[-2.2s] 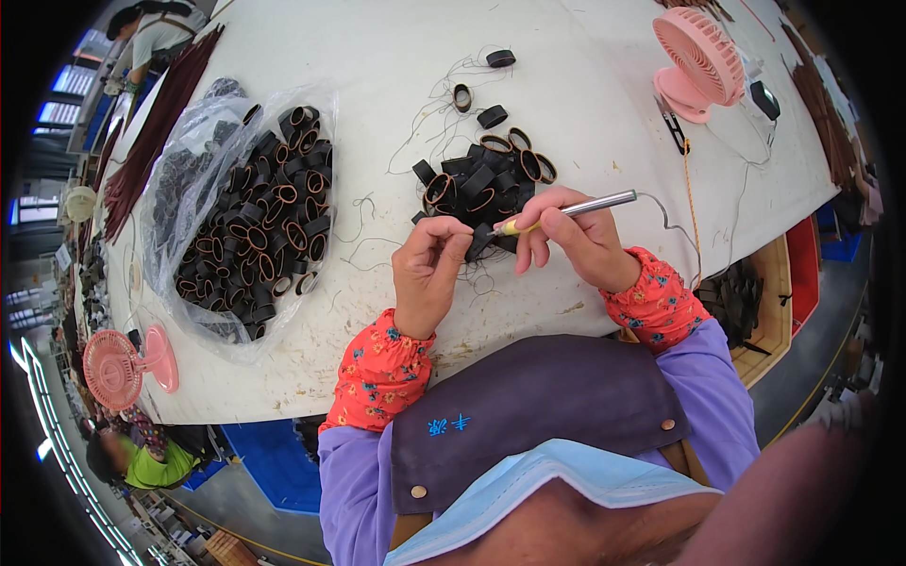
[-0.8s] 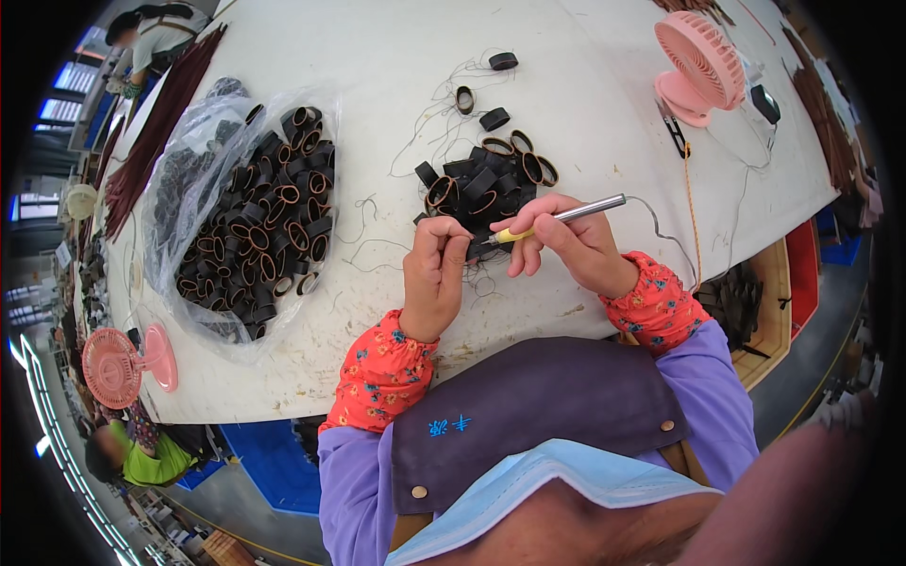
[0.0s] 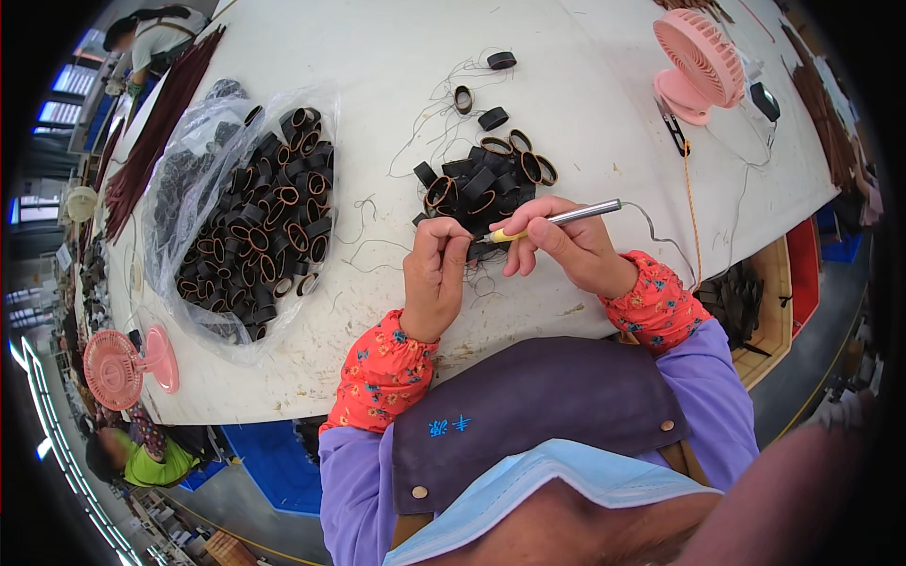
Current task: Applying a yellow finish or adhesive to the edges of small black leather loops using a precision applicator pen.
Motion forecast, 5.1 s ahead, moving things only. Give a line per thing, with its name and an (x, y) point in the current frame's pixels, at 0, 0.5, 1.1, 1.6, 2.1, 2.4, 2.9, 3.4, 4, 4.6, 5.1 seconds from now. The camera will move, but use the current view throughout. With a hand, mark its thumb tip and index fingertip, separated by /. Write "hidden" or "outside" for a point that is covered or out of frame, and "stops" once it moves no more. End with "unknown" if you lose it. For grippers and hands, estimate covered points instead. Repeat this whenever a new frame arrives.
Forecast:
silver corded pen with yellow tip: (546, 222) (535, 214) (541, 204) (528, 227) (537, 201) (560, 214) (552, 219) (544, 235) (535, 201) (533, 200) (546, 231)
black leather loop: (477, 249) (482, 239) (496, 212) (492, 239) (481, 229) (468, 220) (470, 222) (471, 223) (495, 231) (486, 231) (476, 225)
left hand: (463, 237)/(462, 233) (460, 236)/(459, 231) (460, 234)/(453, 216) (488, 256)/(483, 251) (480, 248)/(474, 247) (469, 240)/(463, 236) (472, 243)/(466, 239) (473, 243)/(467, 239) (475, 241)/(459, 209) (468, 237)/(470, 228) (460, 232)/(462, 223)
right hand: (538, 225)/(510, 233) (520, 224)/(505, 213) (518, 222)/(519, 208) (510, 248)/(517, 237) (523, 215)/(512, 194) (553, 217)/(527, 216) (544, 224)/(520, 221) (524, 241)/(511, 231) (511, 232)/(508, 208) (517, 221)/(509, 201) (533, 236)/(517, 232)

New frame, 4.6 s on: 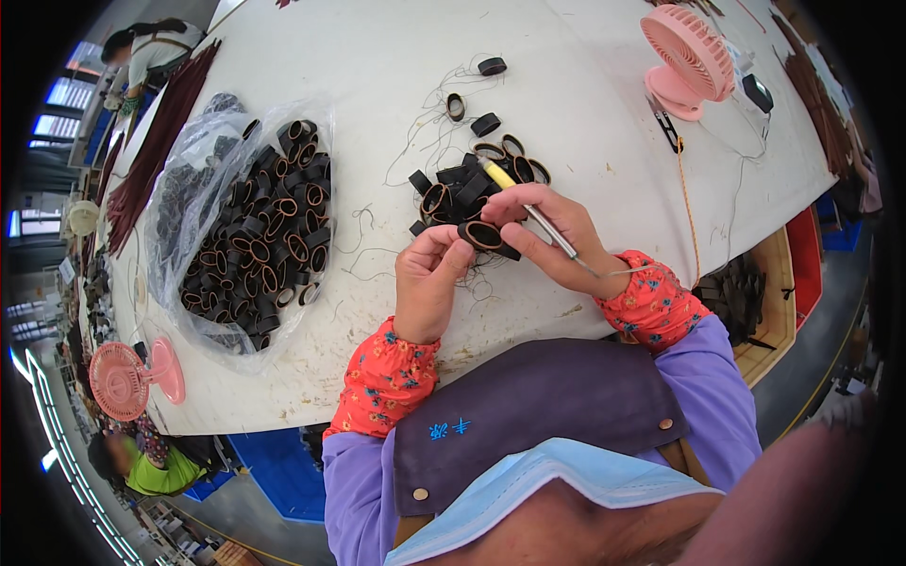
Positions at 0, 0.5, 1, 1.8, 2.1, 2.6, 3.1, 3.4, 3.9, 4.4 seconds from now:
silver corded pen with yellow tip: (527, 204) (540, 233) (518, 208) (534, 201) (525, 213) (521, 215) (526, 217) (532, 206) (520, 219) (556, 212)
black leather loop: hidden hidden hidden hidden hidden (481, 236) (492, 245) (499, 240) (486, 246) (479, 247)
left hand: (464, 243)/(466, 234) (456, 238)/(458, 229) (466, 248)/(465, 234) (428, 239)/(414, 223) (474, 251)/(463, 231) (473, 254)/(463, 250) (484, 253)/(485, 221) (479, 253)/(482, 232) (470, 245)/(470, 239) (462, 244)/(461, 239)
right hand: (511, 225)/(503, 206) (526, 239)/(511, 236) (509, 228)/(503, 215) (516, 220)/(511, 209) (510, 232)/(507, 220) (501, 243)/(504, 224) (512, 246)/(509, 227) (511, 248)/(510, 218) (505, 251)/(502, 233) (555, 205)/(524, 213)

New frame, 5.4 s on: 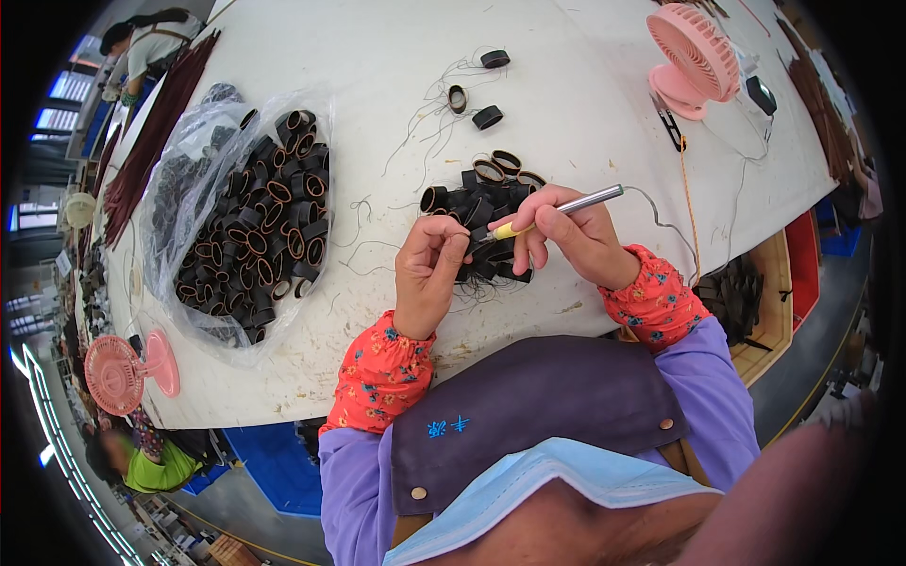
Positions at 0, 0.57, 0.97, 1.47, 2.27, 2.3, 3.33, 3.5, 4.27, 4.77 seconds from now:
silver corded pen with yellow tip: (549, 215) (526, 210) (527, 221) (523, 227) (554, 210) (557, 211) (543, 221) (548, 215) (526, 211) (528, 213)
black leather loop: (478, 242) (488, 237) (489, 243) (484, 246) (476, 243) (475, 244) (475, 244) (475, 243) (485, 220) (491, 235)
left hand: (462, 235)/(460, 230) (457, 235)/(461, 226) (475, 243)/(481, 227) (477, 246)/(482, 234) (453, 232)/(455, 228) (454, 233)/(457, 228) unknown
right hand: (545, 211)/(518, 228) (507, 243)/(500, 220) (511, 244)/(502, 232) (509, 249)/(500, 238) (528, 228)/(512, 211) (540, 220)/(517, 215) (536, 223)/(510, 231) (532, 225)/(511, 221) (509, 230)/(509, 220) (512, 233)/(516, 224)

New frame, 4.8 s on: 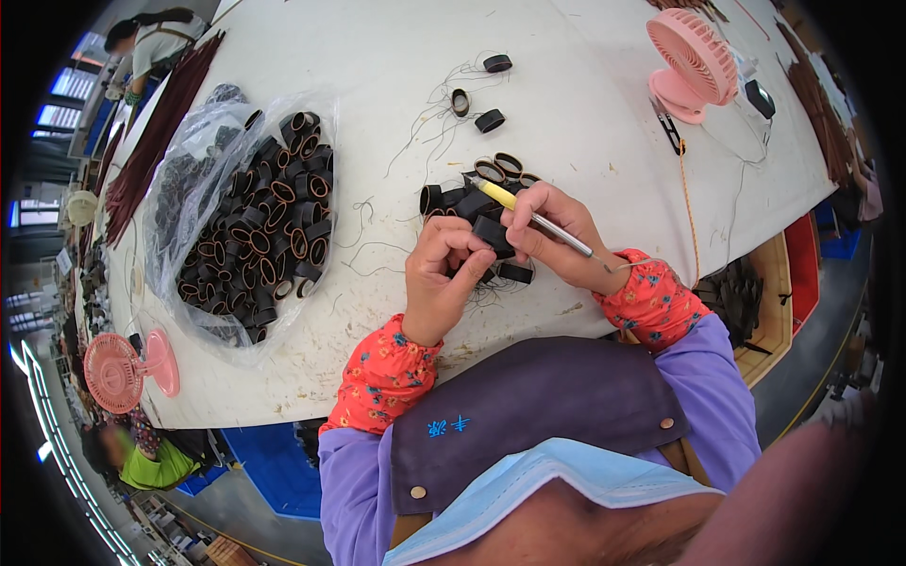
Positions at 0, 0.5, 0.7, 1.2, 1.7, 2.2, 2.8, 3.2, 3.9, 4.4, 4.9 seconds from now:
silver corded pen with yellow tip: (529, 215) (543, 192) (560, 212) (553, 214) (542, 224) (525, 205) (540, 196) (544, 194) (542, 213) (526, 218) (532, 214)
black leather loop: (493, 236) (469, 221) (463, 219) (468, 222) (474, 227) (481, 232) (332, 198) hidden hidden hidden hidden
left hand: (489, 253)/(480, 249) (470, 243)/(463, 240) stops
right hand: (513, 234)/(518, 226) (539, 205)/(514, 180) (552, 212)/(522, 214) (545, 218)/(516, 216) (527, 232)/(504, 222) (509, 227)/(502, 206) (520, 219)/(513, 204) (521, 211)/(518, 199) (513, 244)/(513, 227) stops

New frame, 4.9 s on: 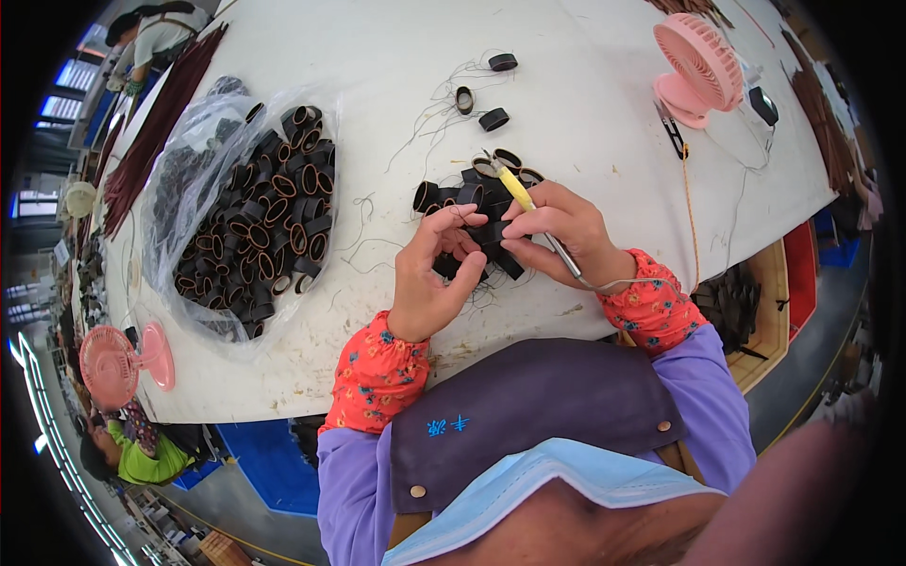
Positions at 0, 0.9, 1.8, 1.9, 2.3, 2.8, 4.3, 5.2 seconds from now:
silver corded pen with yellow tip: (535, 214) (528, 225) (558, 221) (558, 221) (556, 222) (539, 216) (556, 225) (549, 227)
black leather loop: (493, 233) (493, 242) (487, 246) (487, 246) (487, 246) (494, 240) (478, 247) (478, 249)
left hand: (485, 250)/(472, 215) (476, 245)/(475, 240) (474, 242)/(471, 239) unknown
right hand: (514, 242)/(513, 230) (507, 251)/(506, 238) (542, 220)/(522, 236) (543, 219)/(522, 236) (541, 221)/(522, 238) (513, 242)/(511, 225) (545, 229)/(518, 234) (537, 232)/(511, 236)

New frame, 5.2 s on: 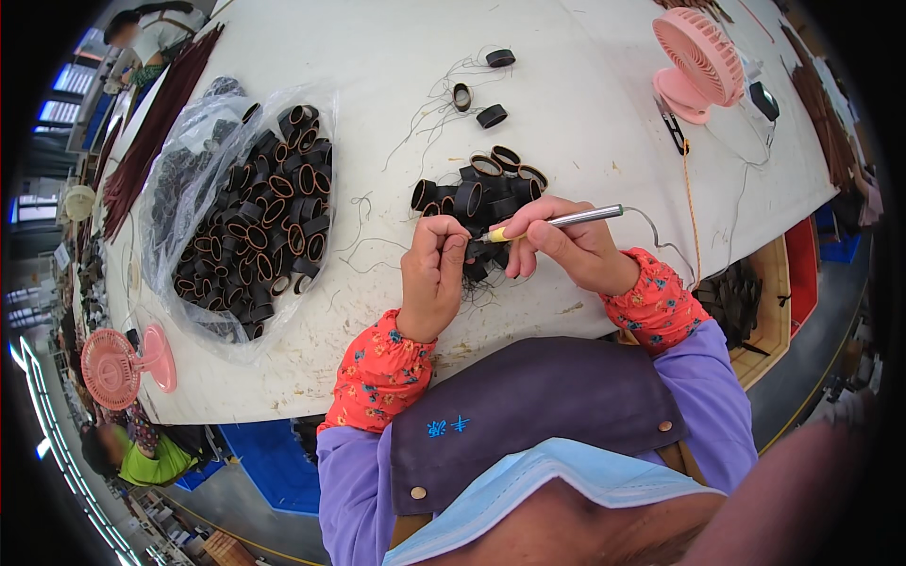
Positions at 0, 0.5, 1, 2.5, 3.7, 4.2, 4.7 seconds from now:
silver corded pen with yellow tip: (548, 225) (547, 226) (520, 221) (528, 224) (548, 198) (556, 213) (545, 231)
black leather loop: (477, 248) (477, 249) (481, 246) (485, 233) (472, 221) stops
left hand: (459, 232)/(461, 231) (458, 232)/(460, 231) (458, 232)/(456, 224) (489, 255)/(481, 254) (470, 240)/(466, 240) stops
right hand: (536, 230)/(510, 235) (536, 231)/(509, 236) (507, 238)/(497, 222) (507, 245)/(514, 233) (535, 204)/(518, 188) (546, 216)/(521, 213) (526, 234)/(509, 232)

